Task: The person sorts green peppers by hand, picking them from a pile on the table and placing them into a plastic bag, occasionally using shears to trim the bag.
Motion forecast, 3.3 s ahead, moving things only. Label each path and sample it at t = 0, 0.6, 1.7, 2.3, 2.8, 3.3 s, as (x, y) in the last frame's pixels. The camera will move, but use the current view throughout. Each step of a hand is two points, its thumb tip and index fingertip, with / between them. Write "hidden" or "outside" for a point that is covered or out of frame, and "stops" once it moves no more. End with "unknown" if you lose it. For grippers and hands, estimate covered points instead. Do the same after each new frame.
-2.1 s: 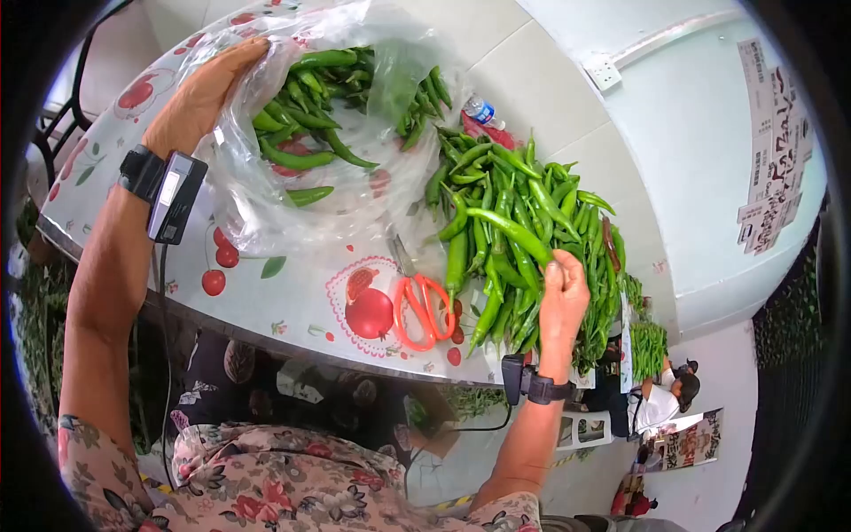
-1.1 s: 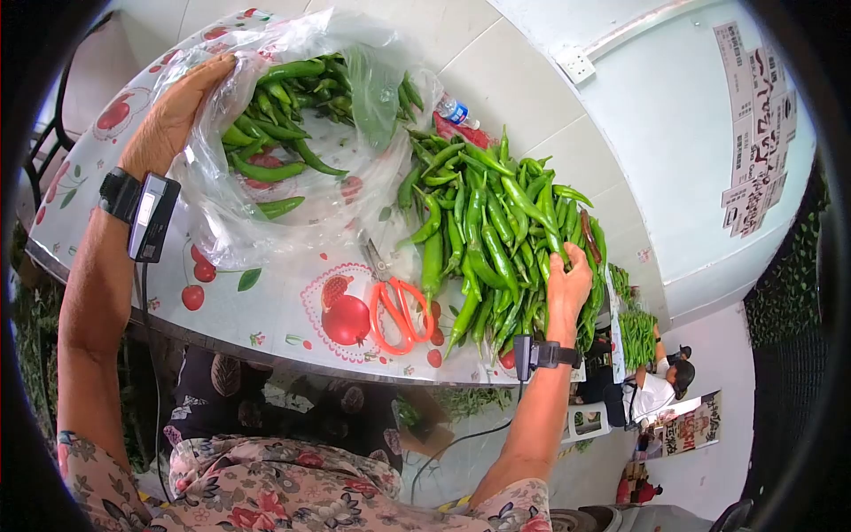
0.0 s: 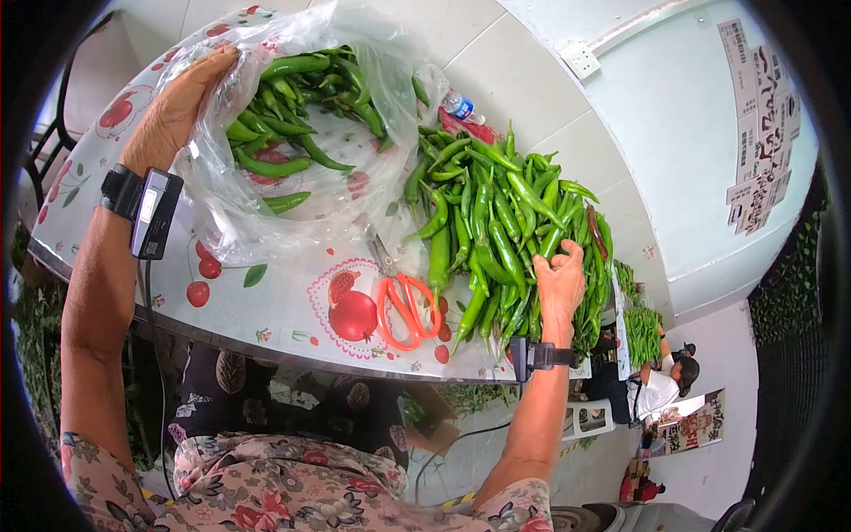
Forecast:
clear plastic bag of peppers: (306, 138) (308, 138) (297, 128) (293, 120) (293, 121) (307, 126)
small bunch of green peppers: hidden hidden hidden hidden (304, 127) (365, 134)
left hand: (235, 54)/(252, 45) (232, 57)/(248, 43) (225, 40)/(252, 41) stops
right hand: (540, 259)/(564, 245) (566, 216)/(572, 209) (498, 170)/(496, 159) (291, 146)/(297, 105) (319, 137)/(315, 110) (386, 151)/(386, 125)

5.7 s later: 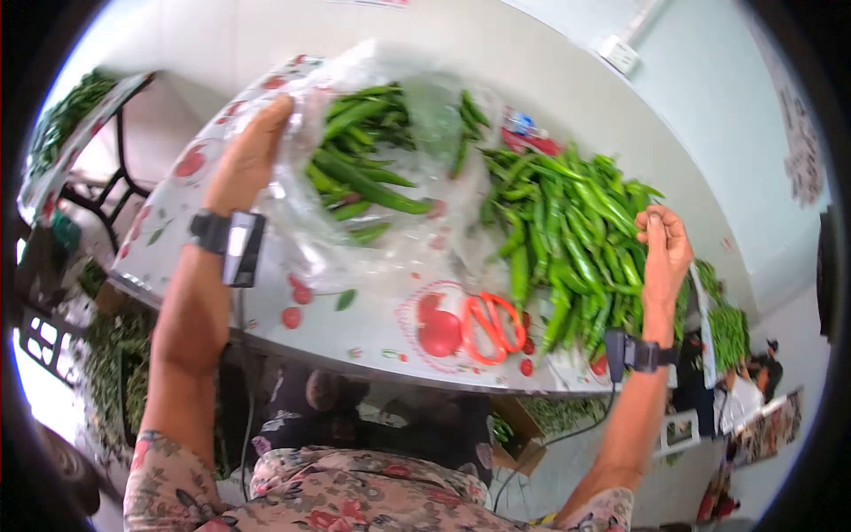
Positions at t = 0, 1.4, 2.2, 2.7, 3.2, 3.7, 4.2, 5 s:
clear plastic bag of peppers: hidden (388, 167) (379, 160) (358, 161) (357, 159) (362, 161) (380, 169) (385, 170)
long dark green pepper: (371, 188) (667, 194) hidden hidden hidden hidden hidden hidden
pair of slim green peppers: hidden hidden hidden hidden (357, 167) (398, 185) (463, 198) (606, 248)
right hand: (650, 218)/(646, 210) (676, 257)/(673, 243) (645, 214)/(649, 203) (375, 197)/(373, 169) (356, 179)/(367, 130) (417, 196)/(418, 186) (490, 221)/(490, 206) (612, 274)/(620, 260)

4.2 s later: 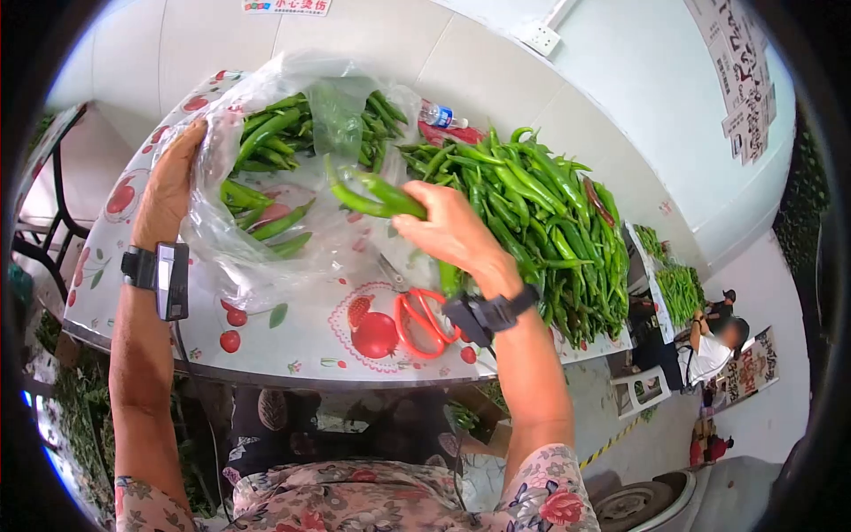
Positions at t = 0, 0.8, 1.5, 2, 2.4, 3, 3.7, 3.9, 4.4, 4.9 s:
clear plastic bag of peppers: (295, 180) (299, 181) (297, 180) (296, 180) (292, 178) (274, 180) (274, 181) (273, 181) (273, 178) (280, 178)
pair of slim green peppers: (376, 198) (533, 227) (586, 228) (576, 207) hidden hidden hidden hidden hidden hidden
pair of thick green peppers: hidden hidden hidden hidden hidden hidden (257, 242) (263, 225) (298, 204) (354, 144)
left hand: (203, 119)/(226, 114) (201, 130)/(224, 122) (202, 131)/(221, 120) (195, 139)/(210, 127) (189, 130)/(208, 121) (200, 121)/(220, 117) stops
right hand: (405, 217)/(405, 202) (542, 251)/(549, 236) (592, 251)/(599, 238) (583, 220)/(585, 208) (572, 204)/(570, 193) (310, 227)/(294, 187) (270, 255)/(237, 222) (286, 242)/(253, 212) (331, 214)/(304, 185) (375, 164)/(377, 132)

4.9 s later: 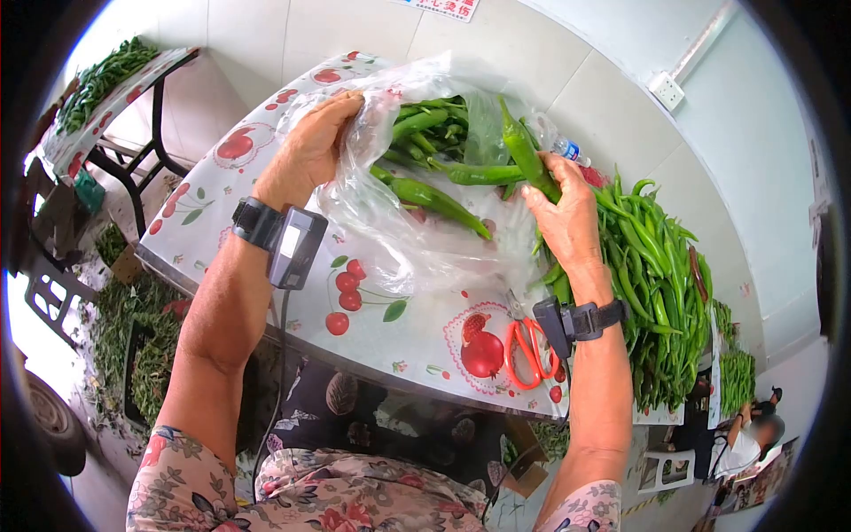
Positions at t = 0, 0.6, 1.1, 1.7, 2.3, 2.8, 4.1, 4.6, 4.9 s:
clear plastic bag of peppers: (428, 176) (444, 176) (450, 179) (447, 178) (448, 180) (447, 180) (427, 178) (431, 177) (434, 176)
pair of thick green peppers: (512, 165) (672, 205) (718, 269) (702, 267) (696, 315) (700, 323) hidden hidden hidden
large light green pepper: (436, 201) (436, 201) (436, 201) (436, 201) (436, 201) (436, 201) (436, 201) (431, 204) (447, 185)
left hand: (358, 97)/(376, 98) (356, 96)/(377, 97) (356, 107)/(374, 103) (355, 117)/(368, 104) (350, 126)/(365, 107) (355, 116)/(369, 105) (359, 96)/(382, 99) stops
right hand: (528, 190)/(537, 160) (673, 226)/(684, 220) (715, 278)/(719, 282) (693, 281)/(704, 270) (697, 333)/(704, 324) (701, 339)/(711, 331) (514, 230)/(511, 205) (469, 232)/(472, 211) (487, 207)/(485, 185)

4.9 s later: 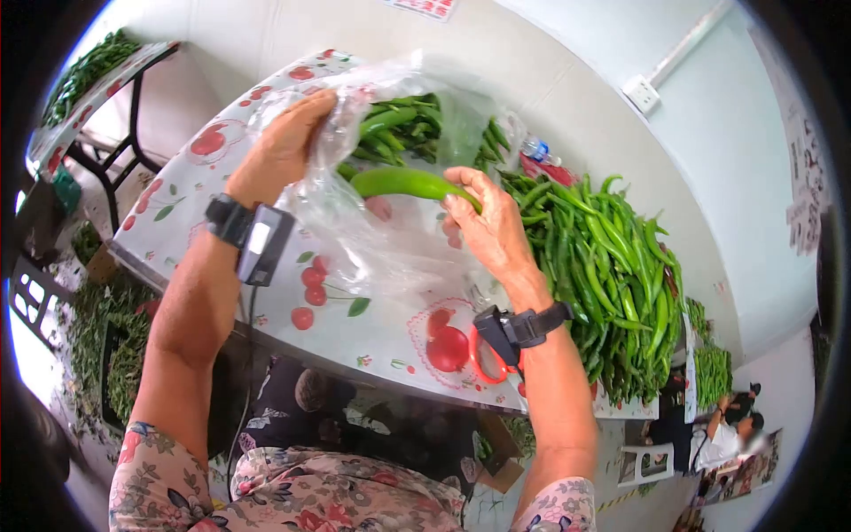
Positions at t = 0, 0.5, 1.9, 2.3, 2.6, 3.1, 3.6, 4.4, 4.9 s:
clear plastic bag of peppers: (399, 173) (412, 174) (406, 173) (396, 173) (392, 182) (402, 188) (389, 191) (390, 192) (405, 192)
large light green pepper: (412, 182) (634, 213) hidden (648, 243) stops
left hand: (332, 95)/(352, 97) (329, 98)/(348, 95) (329, 91)/(355, 94) (319, 90)/(344, 93) (327, 119)/(328, 119) (290, 184)/(309, 174) (264, 170)/(290, 168) (249, 203)/(270, 198) (263, 208)/(282, 197)
right hand: (450, 203)/(450, 182) (659, 268)/(663, 248) (622, 218)/(619, 207) (381, 251)/(383, 224) (343, 297)/(330, 249) (350, 315)/(336, 262) (488, 342)/(492, 311) (517, 364)/(513, 330) (528, 382)/(526, 352)

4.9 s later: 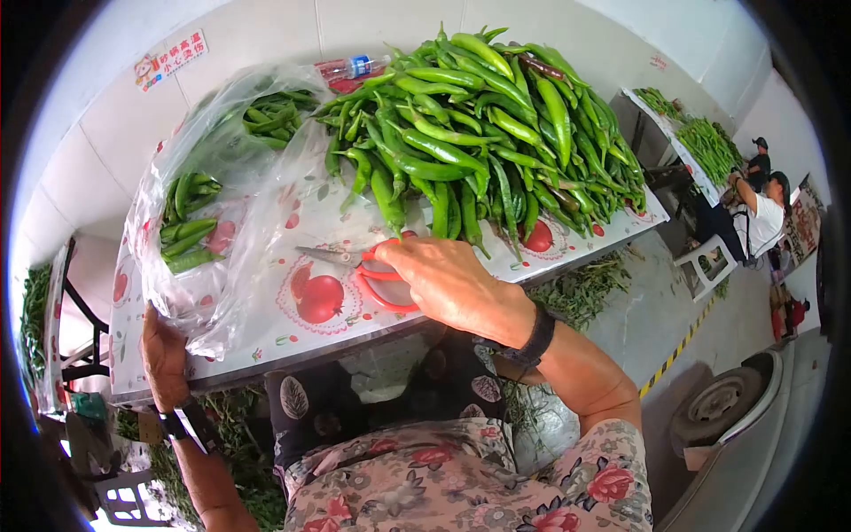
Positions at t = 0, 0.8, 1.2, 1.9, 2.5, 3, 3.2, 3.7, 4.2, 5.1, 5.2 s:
clear plastic bag of peppers: (229, 206) (211, 221) (201, 221) (162, 247) (162, 247) (192, 221) (192, 209) (194, 205) (179, 216) (167, 228) (168, 229)
orange-handled shears: (366, 270) (380, 288) (284, 299) (138, 359) (132, 341) (128, 347) stops
left hand: (151, 301)/(163, 283) (158, 312)/(163, 307) (159, 314)/(153, 292) (135, 367)/(134, 337) (117, 334)/(116, 327) (156, 261)/(132, 233) (151, 249)/(153, 232) (152, 224)/(150, 216) (132, 231)/(152, 219) stops
right hand: (418, 279)/(388, 253) (437, 294)/(398, 272) (339, 314)/(301, 288) (180, 368)/(158, 353) (240, 306)/(222, 280) (253, 268)/(240, 267) (251, 252)/(247, 252) (278, 220)/(273, 213) (231, 227)/(226, 200) (230, 254)/(207, 210) (232, 248)/(210, 207)

